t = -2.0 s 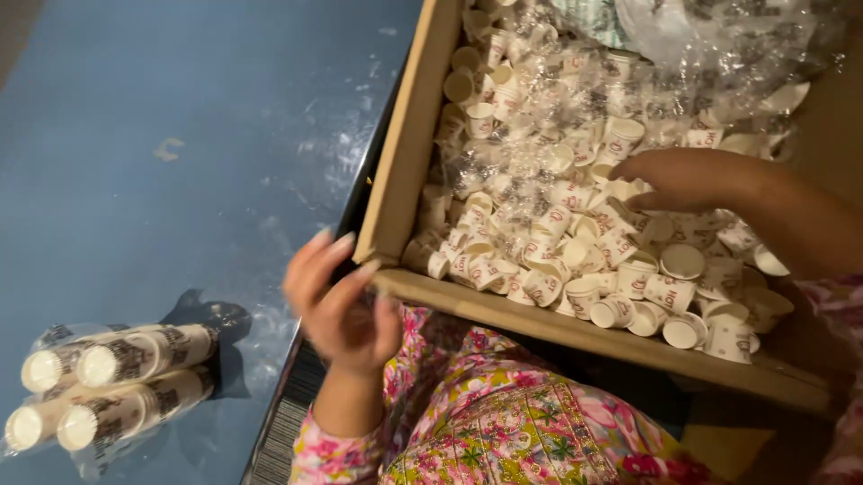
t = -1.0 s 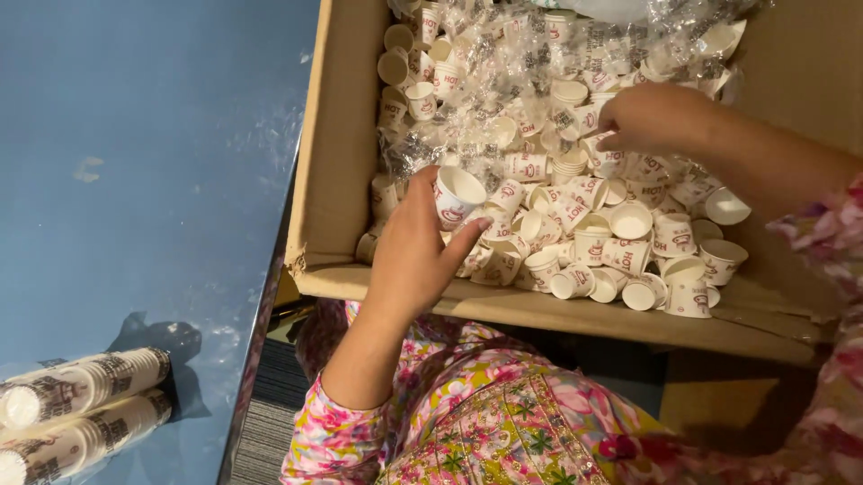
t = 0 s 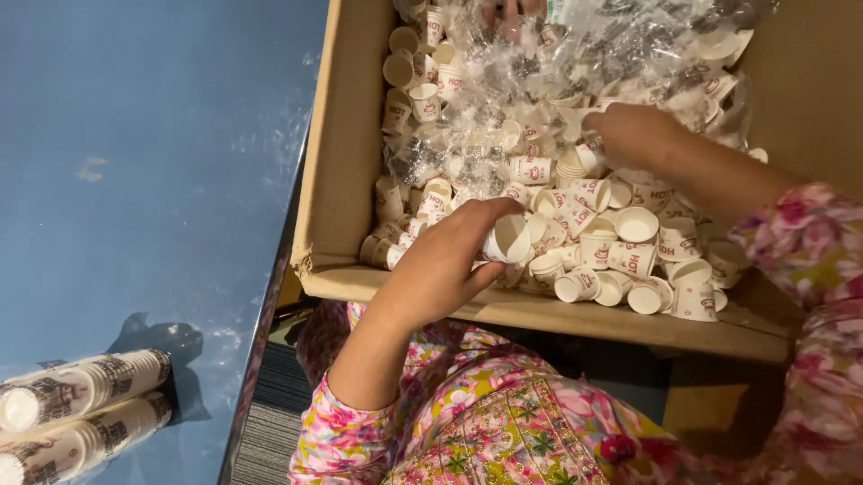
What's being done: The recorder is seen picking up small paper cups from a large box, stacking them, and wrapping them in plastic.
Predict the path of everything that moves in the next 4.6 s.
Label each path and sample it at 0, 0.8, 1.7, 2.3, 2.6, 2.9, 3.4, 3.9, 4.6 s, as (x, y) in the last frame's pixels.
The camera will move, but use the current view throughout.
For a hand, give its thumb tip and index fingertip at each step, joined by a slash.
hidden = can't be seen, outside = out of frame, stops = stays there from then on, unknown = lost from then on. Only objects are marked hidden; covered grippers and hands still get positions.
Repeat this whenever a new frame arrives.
stack of nested paper cups: (504, 238) (504, 210) (498, 213) (498, 214) (512, 230) (503, 213) (488, 211) (492, 213) (499, 220)
small white paper cup: (531, 170) hidden (536, 171) (504, 198) hidden hidden hidden hidden hidden
small white paper cup: hidden hidden hidden hidden (537, 180) (537, 167) (513, 178) (500, 198) hidden
left hand: (502, 269)/(514, 205) (517, 250)/(486, 176) (504, 241)/(498, 179) (512, 248)/(493, 162) (507, 258)/(523, 201) (497, 245)/(499, 176) (502, 235)/(472, 186) (509, 241)/(477, 187) (514, 244)/(503, 171)
right hand: (603, 153)/(587, 132) (528, 231)/(514, 190) (564, 184)/(546, 175) (534, 230)/(516, 217) (538, 187)/(528, 172) (544, 189)/(535, 171) (544, 186)/(536, 174) (529, 225)/(522, 208) (530, 232)/(511, 210)

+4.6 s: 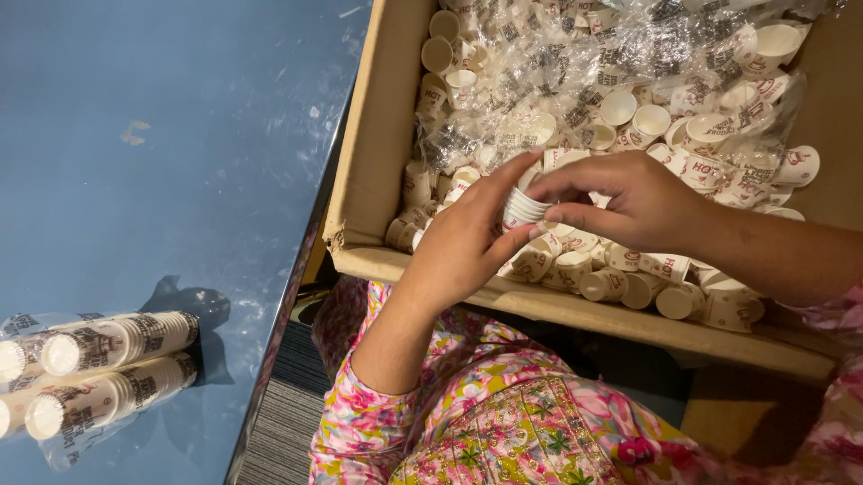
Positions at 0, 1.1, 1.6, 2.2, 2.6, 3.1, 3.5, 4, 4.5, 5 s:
stack of nested paper cups: (525, 205) (513, 191) (521, 199) (523, 204) (525, 207) (523, 210) (515, 198) (520, 203) (520, 206) (563, 256)
left hand: (540, 230)/(533, 152) (522, 225)/(495, 146) (533, 224)/(511, 164) (528, 236)/(516, 168) (541, 233)/(525, 170) (541, 230)/(529, 170) (533, 214)/(511, 165) (536, 220)/(514, 166) (539, 222)/(513, 176) (562, 289)/(589, 215)
right hand: (556, 218)/(537, 196) (592, 150)/(583, 112) (556, 220)/(536, 184) (555, 234)/(532, 193) (555, 239)/(531, 196) (592, 136)/(589, 110) (618, 159)/(607, 155) (606, 206)/(604, 186) (598, 152)/(596, 137) (595, 184)/(560, 125)

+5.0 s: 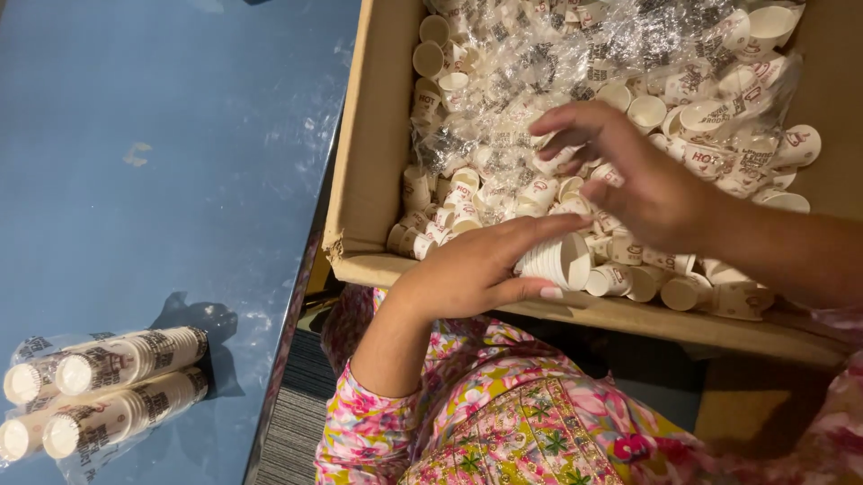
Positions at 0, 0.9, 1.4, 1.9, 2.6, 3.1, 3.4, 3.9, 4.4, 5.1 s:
stack of nested paper cups: (554, 260) (528, 213) (510, 193) (524, 208) (540, 222) (526, 203) (524, 203) (519, 197) (528, 200) (542, 220)
small white paper cup: hidden (573, 196) (517, 177) hidden hidden hidden hidden hidden hidden hidden
small white paper cup: hidden hidden hidden hidden hidden hidden (600, 174) (592, 157) (592, 146) hidden
left hand: (555, 293)/(579, 218) (539, 240)/(534, 171) (525, 219)/(497, 131) (532, 233)/(533, 171) (548, 260)/(535, 157) (537, 234)/(523, 159) (536, 234)/(522, 159) (530, 230)/(498, 150) (538, 233)/(519, 165) (544, 257)/(519, 188)
right hand: (579, 190)/(543, 132) (586, 223)/(593, 215) (550, 197)/(536, 189) (580, 199)/(587, 186) (558, 198)/(554, 171) (614, 180)/(608, 174) (621, 218)/(617, 203) (609, 157)/(594, 121) (592, 179)/(569, 121) (567, 251)/(536, 204)

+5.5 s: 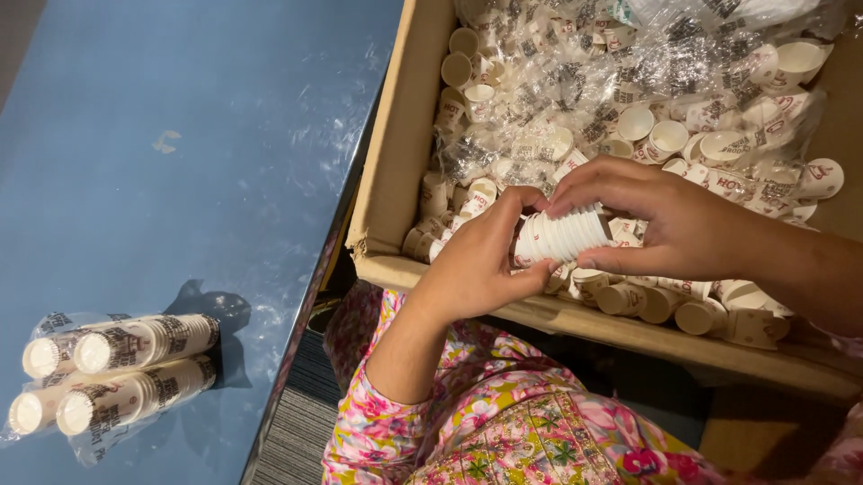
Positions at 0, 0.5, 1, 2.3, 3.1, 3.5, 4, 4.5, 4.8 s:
stack of nested paper cups: (560, 237) (554, 236) (551, 237) (535, 200) (544, 212) (519, 199) (539, 204) (536, 199) (532, 200)
left hand: (551, 269)/(539, 200) (560, 261)/(540, 204) (558, 258)/(534, 206) (537, 229)/(528, 154) (541, 237)/(548, 171) (532, 224)/(513, 152) (540, 234)/(541, 168) (541, 227)/(536, 160) (536, 227)/(532, 161)
right hand: (585, 267)/(553, 217) (581, 265)/(550, 218) (581, 261)/(543, 217) (578, 219)/(572, 218) (595, 205)/(589, 199) (600, 169)/(586, 142) (600, 153)/(591, 139) (567, 207)/(574, 204) (582, 197)/(591, 186)

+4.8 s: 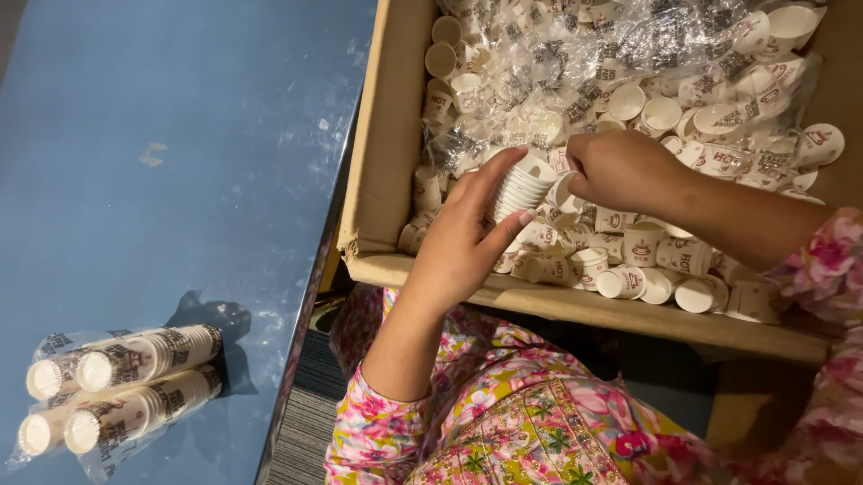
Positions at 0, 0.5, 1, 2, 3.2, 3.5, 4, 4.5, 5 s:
stack of nested paper cups: (522, 190) (546, 231) (553, 226) (549, 217) (550, 222) (538, 223) (547, 214) stops
small white paper cup: (566, 191) (587, 207) (564, 208) hidden hidden hidden hidden hidden hidden
small white paper cup: hidden hidden hidden hidden (636, 126) (580, 197) hidden hidden hidden
small white paper cup: hidden hidden hidden (590, 156) (590, 156) (583, 155) (576, 155) (603, 132) hidden
left hand: (528, 217)/(519, 150) (547, 264)/(566, 176) (550, 270)/(582, 200) (547, 261)/(550, 166) (543, 267)/(548, 164) (541, 268)/(510, 146) (542, 258)/(552, 174) (545, 262)/(521, 156) (544, 257)/(501, 163)
right hand: (576, 181)/(585, 169) (600, 188)/(593, 168) (573, 190)/(560, 189) (648, 198)/(631, 164) (670, 116)/(651, 98) (594, 172)/(583, 154) (596, 179)/(599, 160) (604, 153)/(607, 106) (615, 223)/(578, 165)

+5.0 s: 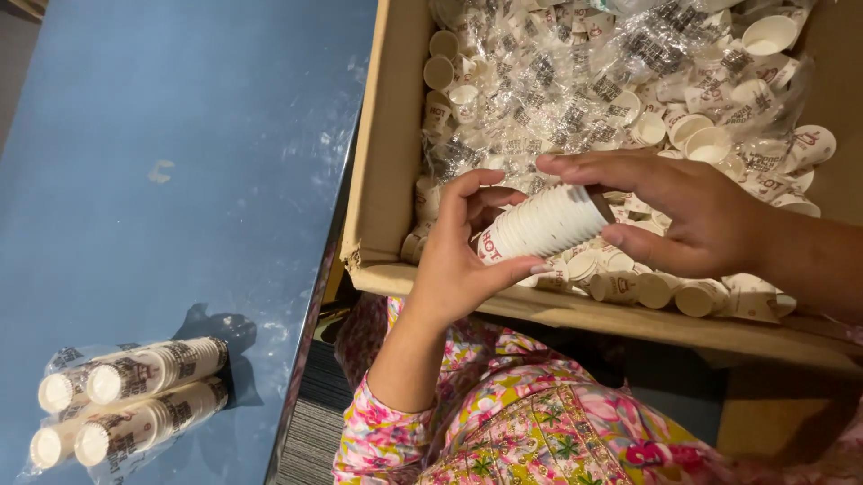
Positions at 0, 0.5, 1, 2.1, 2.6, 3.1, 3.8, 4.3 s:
stack of nested paper cups: (542, 224) (583, 214) (578, 212) (574, 220) (575, 211) (569, 216) (567, 223) (566, 224)
left hand: (542, 266)/(498, 175) (563, 256)/(553, 191) (556, 254)/(552, 191) (568, 259)/(547, 198) (567, 253)/(550, 189) (566, 252)/(545, 192) (558, 256)/(538, 196) (560, 256)/(540, 197)
right hand: (610, 232)/(571, 176) (612, 239)/(594, 177) (609, 236)/(589, 178) (605, 238)/(584, 181) (607, 227)/(584, 170) (598, 239)/(577, 180) (591, 259)/(571, 186) (595, 255)/(572, 188)

